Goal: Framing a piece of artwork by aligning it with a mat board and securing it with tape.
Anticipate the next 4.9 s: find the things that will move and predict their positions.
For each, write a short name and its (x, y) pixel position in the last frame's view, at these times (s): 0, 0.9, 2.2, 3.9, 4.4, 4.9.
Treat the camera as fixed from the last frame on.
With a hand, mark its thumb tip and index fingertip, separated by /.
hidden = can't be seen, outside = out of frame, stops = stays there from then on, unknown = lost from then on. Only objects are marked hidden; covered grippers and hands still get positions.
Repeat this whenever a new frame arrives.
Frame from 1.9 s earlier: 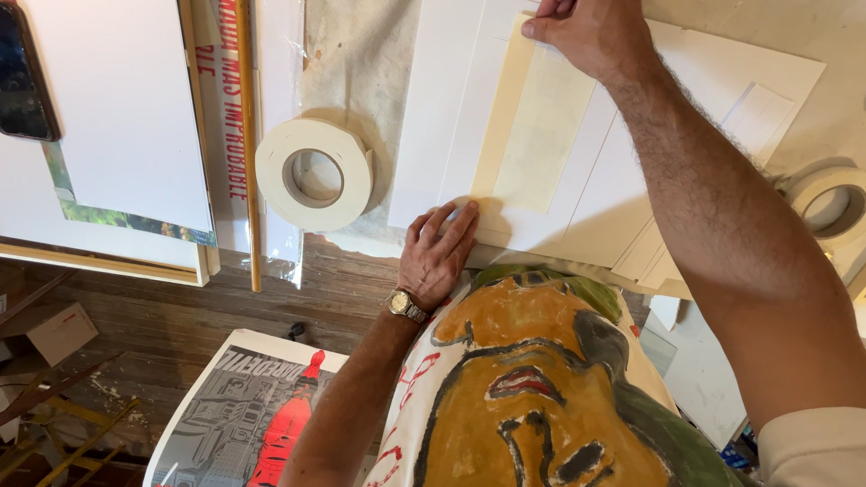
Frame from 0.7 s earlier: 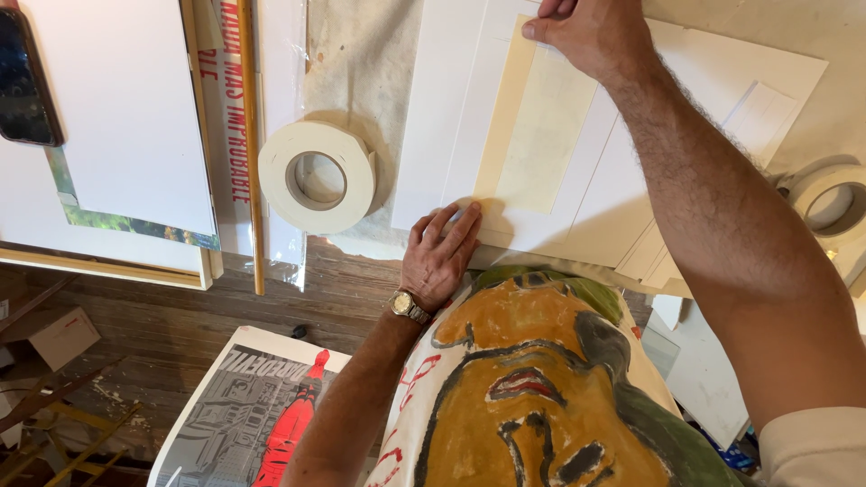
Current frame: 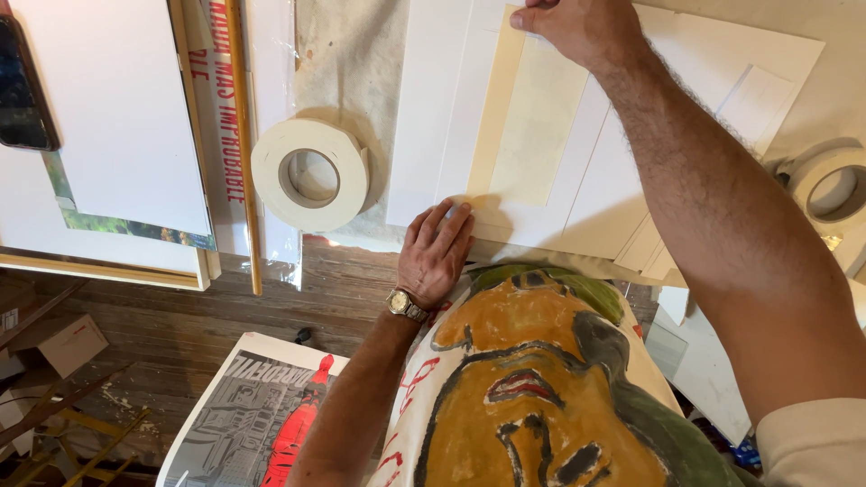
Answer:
white paper strip: hidden hidden (619, 275) (553, 143) (555, 143) (563, 149)
beige tape strip: (495, 106) (508, 118) stops
left hand: (471, 233)/(473, 215) (477, 244)/(474, 239) (597, 278)/(604, 260) unknown
right hand: (515, 22)/(537, 21) (694, 38)/(708, 32) (630, 286)/(640, 282) (534, 236)/(519, 253) (537, 235)/(521, 252) (542, 241)/(527, 255)

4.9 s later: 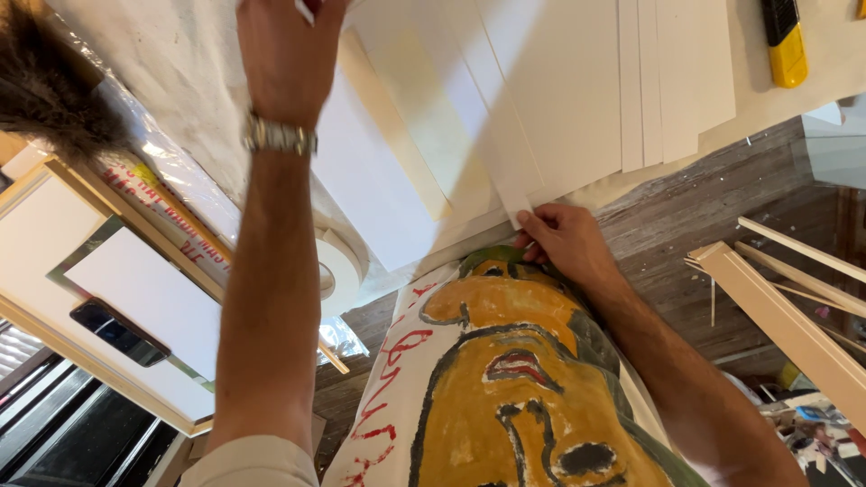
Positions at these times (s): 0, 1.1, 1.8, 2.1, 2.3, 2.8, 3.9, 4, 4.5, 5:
white paper strip: (484, 115) (496, 117) (497, 126) (549, 128) (505, 150) (479, 163) (477, 157) stops
left hand: (349, 13)/(333, 22) (426, 179)/(393, 133) (441, 162)/(407, 113) (460, 144)/(440, 105) (449, 148)/(468, 120) (469, 124)/(439, 77) (473, 115)/(445, 63) stops
right hand: (520, 213)/(519, 230) (532, 212)/(529, 229) (538, 224)/(531, 235) (560, 219)/(554, 233) (533, 237)/(530, 252) (520, 230)/(518, 249) (509, 221)/(506, 225) (508, 218)/(506, 220) (503, 198)/(507, 198) (495, 185)/(501, 181)

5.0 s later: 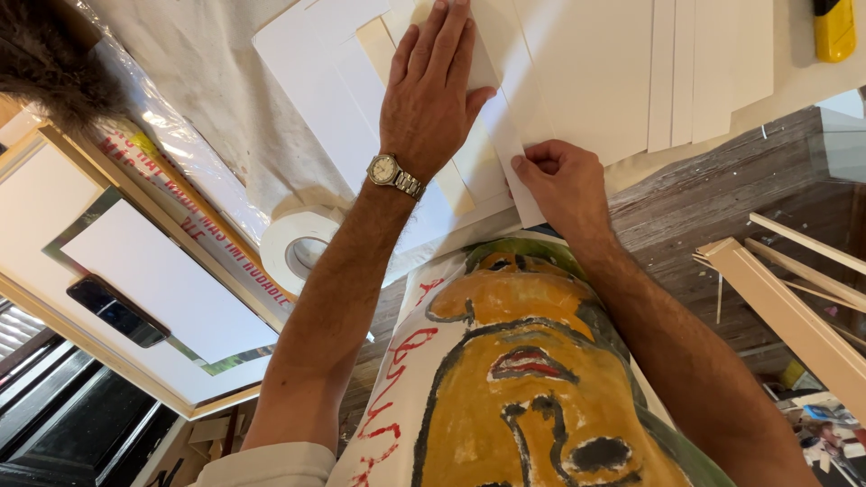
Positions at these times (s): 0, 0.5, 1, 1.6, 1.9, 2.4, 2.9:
white paper strip: (498, 129) (527, 130) (560, 184) (602, 182) (621, 173) (656, 151) (727, 137)
left hand: (497, 82)/(469, 23) (512, 145)/(533, 142) (538, 148)/(552, 137) (597, 172)/(574, 139) (616, 167)/(588, 130) (653, 147)/(627, 105) (749, 87)/(717, 64)
right hand: (518, 160)/(524, 157) (539, 166)/(540, 165) (548, 142)/(565, 146) (589, 130)/(599, 106) (606, 120)/(623, 87) (644, 98)/(665, 59) (705, 108)/(750, 33)

